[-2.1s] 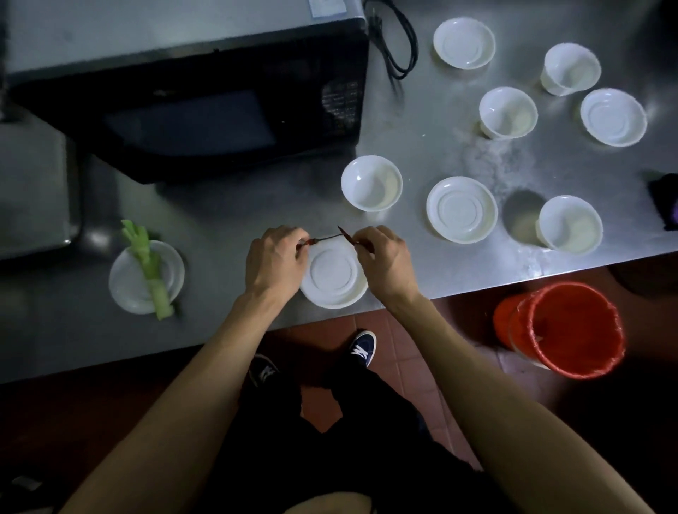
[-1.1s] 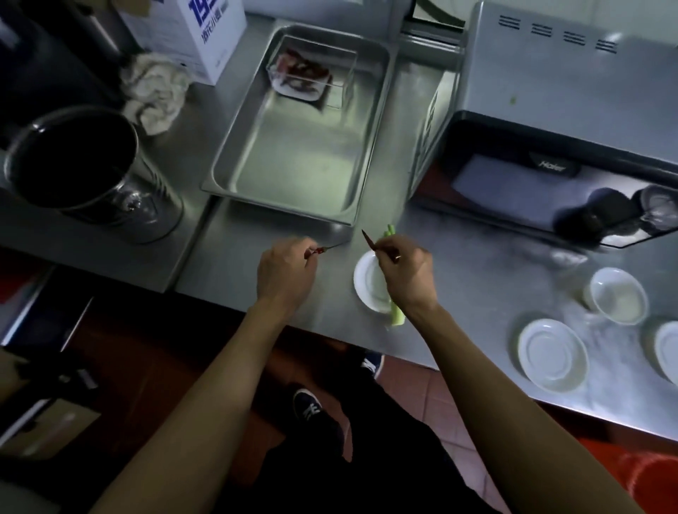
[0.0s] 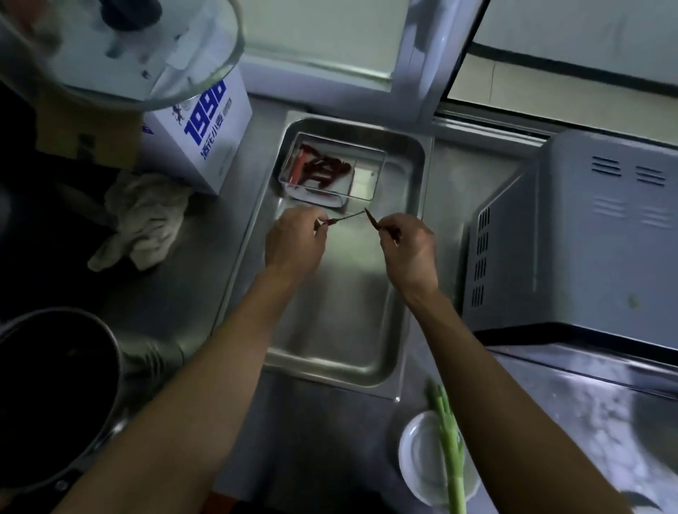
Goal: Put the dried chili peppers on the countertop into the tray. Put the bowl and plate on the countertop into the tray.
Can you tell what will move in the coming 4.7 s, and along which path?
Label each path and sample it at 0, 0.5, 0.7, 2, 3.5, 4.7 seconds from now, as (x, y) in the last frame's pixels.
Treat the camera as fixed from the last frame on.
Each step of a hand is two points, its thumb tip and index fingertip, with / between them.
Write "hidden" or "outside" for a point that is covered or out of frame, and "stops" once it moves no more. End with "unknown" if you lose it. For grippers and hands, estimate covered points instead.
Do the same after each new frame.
dried red chili pepper with stem: (329, 221) (326, 168) (326, 166) hidden hidden hidden
dried red chili pepper: (374, 221) (367, 172) (369, 170) (322, 167) hidden hidden
left hand: (323, 223)/(324, 222) (317, 168)/(318, 167) (321, 162)/(322, 162) (303, 168)/(302, 165) (424, 433)/(420, 394) outside
right hand: (386, 231)/(380, 225) (376, 182)/(372, 178) (377, 177)/(373, 173) (331, 168)/(327, 168) (483, 458)/(485, 419) outside

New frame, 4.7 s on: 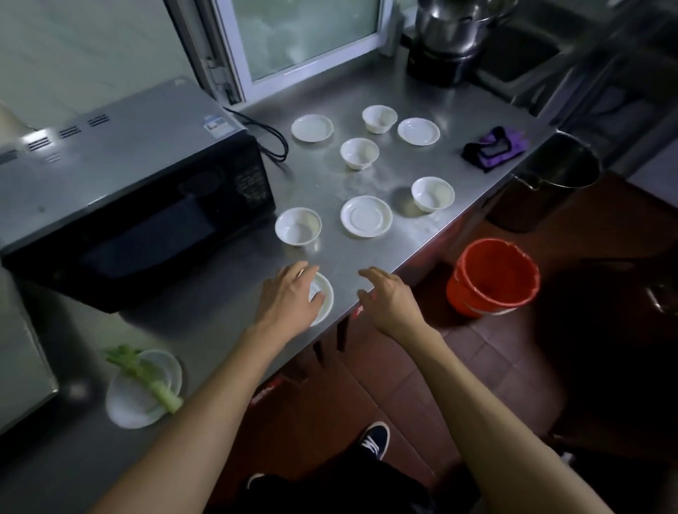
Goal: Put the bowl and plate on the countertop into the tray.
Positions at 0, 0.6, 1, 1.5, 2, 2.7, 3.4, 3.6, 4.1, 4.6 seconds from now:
small white bowl: (299, 227) (299, 227) (299, 227) (305, 218) (330, 179) (330, 178) (285, 231) (269, 279) (206, 493) outside
small white bowl: (359, 154) (359, 154) (359, 154) (359, 154) (359, 154) (353, 157) (313, 196) (296, 230) (227, 382) (96, 465)
left hand: (321, 292)/(314, 267) (332, 248)/(321, 226) (320, 234)/(305, 207) (327, 223)/(306, 197) (352, 179)/(329, 159) (351, 175)/(326, 159) (313, 220)/(274, 206) (301, 264)/(257, 255) (244, 453)/(170, 481) outside
right hand: (360, 293)/(360, 273) (370, 235)/(365, 221) (349, 205)/(346, 196) (347, 194)/(339, 186) (357, 165)/(353, 151) (351, 169)/(341, 146) (319, 215)/(295, 188) (306, 255)/(278, 225) (252, 415)/(191, 394) (123, 501)/(45, 489)

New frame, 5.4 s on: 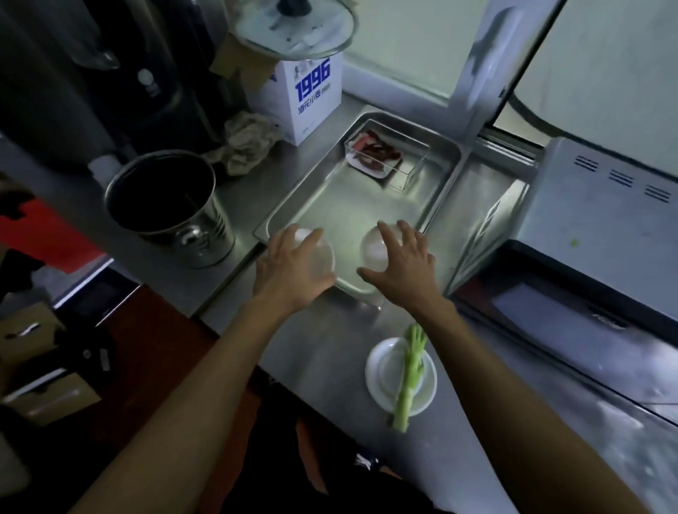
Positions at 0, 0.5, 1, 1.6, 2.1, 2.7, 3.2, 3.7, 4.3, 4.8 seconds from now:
small white bowl: (310, 253) (314, 190) (315, 178) (317, 170) (352, 172) (354, 176) (347, 176) stops
small white bowl: (385, 248) (367, 206) (355, 188) (351, 173) (364, 174) hidden hidden hidden hidden hidden
left hand: (335, 275)/(320, 232) (329, 204)/(326, 169) (331, 190)/(324, 158) (331, 181)/(325, 148) (363, 189)/(364, 156) (369, 194)/(371, 166) (363, 191)/(365, 164) (356, 203)/(361, 178) (386, 286)/(401, 255) outside/(540, 485)
right hand: (360, 270)/(382, 222) (344, 217)/(371, 187) (336, 200)/(355, 172) (337, 183)/(355, 163) (377, 192)/(392, 172) (377, 198)/(391, 181) (368, 196)/(382, 178) (376, 208)/(394, 189) (406, 320)/(434, 303) outside

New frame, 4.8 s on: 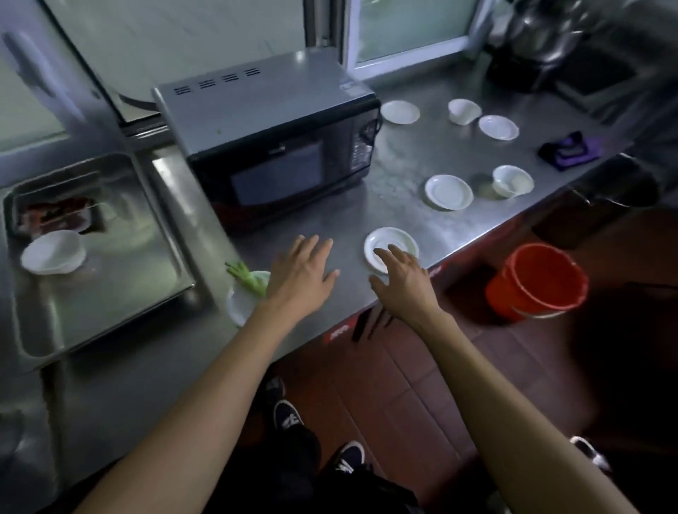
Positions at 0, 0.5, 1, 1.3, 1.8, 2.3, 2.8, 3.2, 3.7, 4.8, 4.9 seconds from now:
small white bowl: (512, 181) (512, 181) (512, 181) (512, 181) (512, 181) (512, 181) (494, 165) (484, 159) (478, 161) (456, 156) (454, 164)
small white bowl: (464, 111) (464, 111) (464, 111) (464, 111) (464, 111) (464, 111) (464, 111) (464, 111) (464, 111) (453, 129) (453, 136)
left hand: (334, 269)/(325, 236) (428, 246)/(425, 222) (488, 213)/(488, 194) (530, 216)/(531, 196) (560, 198)/(558, 182) (536, 188)/(527, 161) (512, 167)/(500, 149) (504, 151)/(479, 136) (501, 159)/(473, 142) (477, 149)/(450, 140) (476, 157)/(448, 148)
right hand: (372, 278)/(378, 249) (467, 264)/(470, 242) (515, 230)/(526, 212) (553, 233)/(565, 215) (594, 207)/(598, 192) (559, 177)/(557, 165) (524, 143)/(520, 134) (495, 126)/(487, 115) (470, 120)/(460, 106) (460, 139)/(443, 121) (461, 148)/(442, 128)

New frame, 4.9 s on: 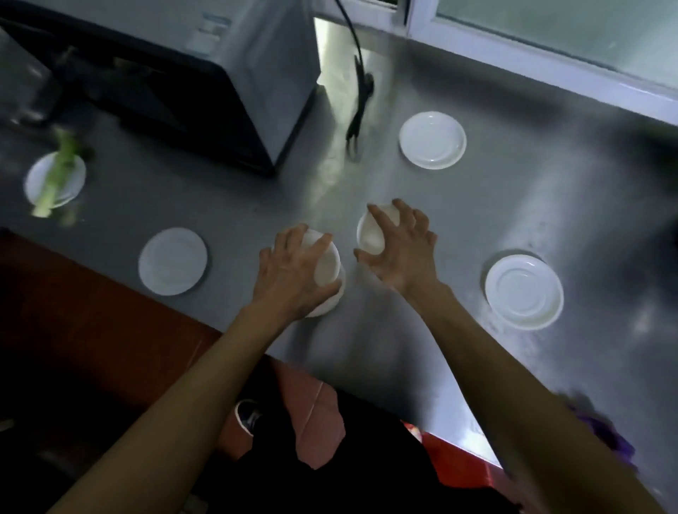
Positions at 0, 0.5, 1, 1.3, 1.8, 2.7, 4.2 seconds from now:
small white bowl: (315, 259) (82, 316) outside outside outside outside outside
small white bowl: (383, 230) (145, 277) outside outside outside outside outside
left hand: (339, 281)/(326, 234) (107, 333)/(80, 284) outside outside outside outside (6, 4)/outside
right hand: (356, 253)/(373, 206) (115, 312)/(120, 254) outside outside outside outside outside

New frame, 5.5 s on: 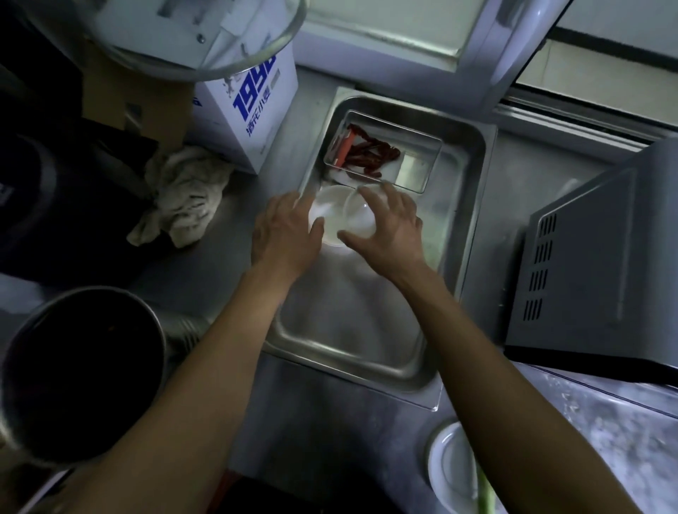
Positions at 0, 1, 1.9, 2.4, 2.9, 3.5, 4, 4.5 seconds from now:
small white bowl: (371, 213) (337, 215) (342, 240) (342, 240) hidden hidden hidden hidden
left hand: (319, 217)/(311, 201) (301, 237)/(294, 217) (420, 415)/(427, 368) outside outside outside outside outside
right hand: (342, 232)/(365, 187) (314, 241)/(326, 200) (464, 439)/(491, 395) outside outside outside outside outside

